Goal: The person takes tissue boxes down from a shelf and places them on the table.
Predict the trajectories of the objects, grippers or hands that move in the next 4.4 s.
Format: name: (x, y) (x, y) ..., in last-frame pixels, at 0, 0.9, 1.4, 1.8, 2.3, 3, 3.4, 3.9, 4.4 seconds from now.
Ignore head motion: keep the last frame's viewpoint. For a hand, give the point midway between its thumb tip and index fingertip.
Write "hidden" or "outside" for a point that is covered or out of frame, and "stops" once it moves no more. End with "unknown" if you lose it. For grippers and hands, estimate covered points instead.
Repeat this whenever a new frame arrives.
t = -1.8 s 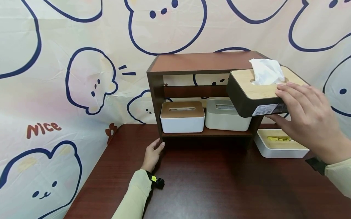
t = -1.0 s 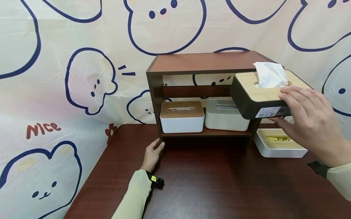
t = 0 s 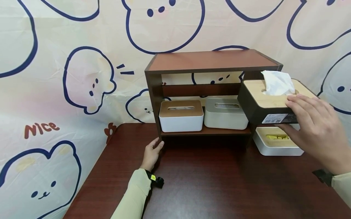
black tissue box with bamboo lid: (278, 100) (283, 109) (287, 114) (290, 118) (292, 123) (294, 128) (295, 133) (295, 137) (298, 144)
right hand: (281, 113) (286, 122) (290, 127) (293, 130) (296, 135) (299, 140) (299, 145) (300, 150) (302, 156)

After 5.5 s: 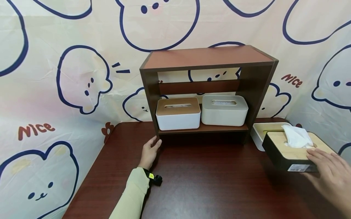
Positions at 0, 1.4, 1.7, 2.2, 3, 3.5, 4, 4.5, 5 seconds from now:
black tissue box with bamboo lid: (298, 150) (295, 160) (295, 161) (294, 163) (294, 166) stops
right hand: (302, 161) (300, 171) (300, 172) (300, 173) (294, 174) (295, 177) stops

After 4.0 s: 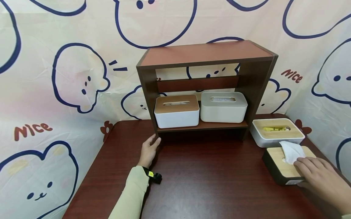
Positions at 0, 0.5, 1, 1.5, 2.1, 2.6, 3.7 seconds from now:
right hand: (294, 175) (293, 175) (292, 176) (290, 174) (284, 157) (277, 140) (266, 103)

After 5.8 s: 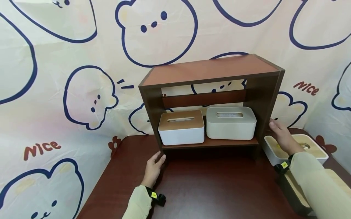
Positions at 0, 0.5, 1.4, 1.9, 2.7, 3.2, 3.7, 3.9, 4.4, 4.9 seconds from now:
left hand: (160, 152) (159, 153) (160, 152) (166, 168) (201, 153) (211, 143) (217, 135) (217, 133) (214, 129) (213, 130)
right hand: (261, 120) (257, 127) stops

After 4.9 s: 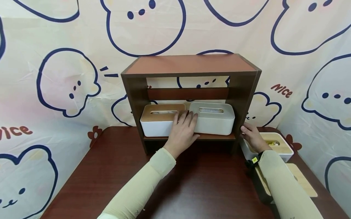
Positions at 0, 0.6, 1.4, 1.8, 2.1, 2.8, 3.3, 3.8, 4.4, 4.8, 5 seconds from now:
all-white plastic tissue box: (212, 119) (212, 118) (212, 120) (211, 122) (211, 124) (211, 125) (212, 127) (213, 130) (213, 133) (213, 135) (213, 136)
left hand: (195, 125) (202, 126) (202, 128) (202, 130) (201, 131) (201, 133) (202, 135) (203, 139) (202, 142) (202, 145) (202, 146)

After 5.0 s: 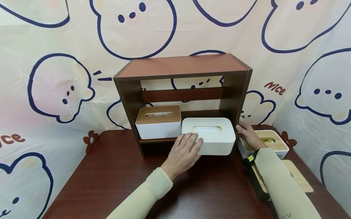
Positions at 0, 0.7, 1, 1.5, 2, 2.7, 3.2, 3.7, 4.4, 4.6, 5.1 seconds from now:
all-white plastic tissue box: (208, 136) (207, 140) (207, 142) (208, 146) (209, 154) (208, 161) (208, 165) (208, 166) (207, 166) (209, 168) (211, 170)

